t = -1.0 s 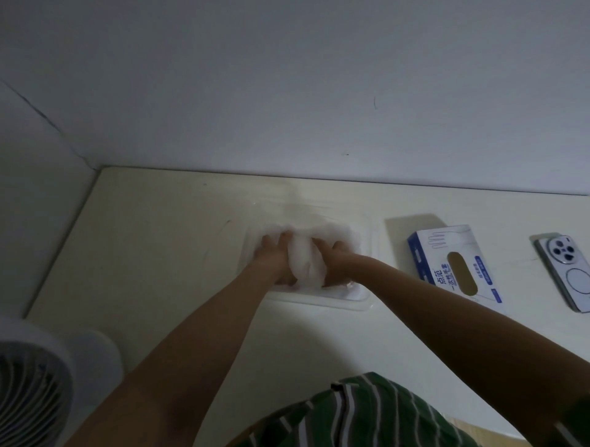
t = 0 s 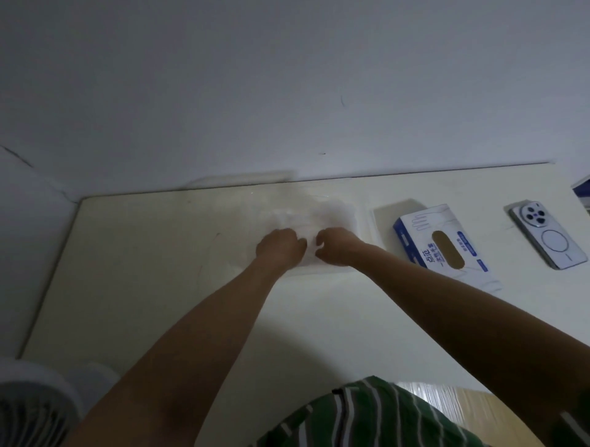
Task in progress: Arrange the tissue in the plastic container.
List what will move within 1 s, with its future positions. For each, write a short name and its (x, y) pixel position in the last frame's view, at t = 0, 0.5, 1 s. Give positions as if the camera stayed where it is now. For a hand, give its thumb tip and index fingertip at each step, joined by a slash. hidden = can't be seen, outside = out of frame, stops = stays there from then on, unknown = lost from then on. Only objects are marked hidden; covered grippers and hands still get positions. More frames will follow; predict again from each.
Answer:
white translucent tissue bundle: (307, 232) (298, 243) (314, 235)
blue and white cardboard box: (445, 251) (445, 259) (404, 229)
left hand: (300, 236)/(291, 242) (385, 258)/(359, 242) (402, 237)/(378, 228)
right hand: (319, 248)/(319, 240) (412, 230)/(419, 219) (396, 249)/(392, 230)

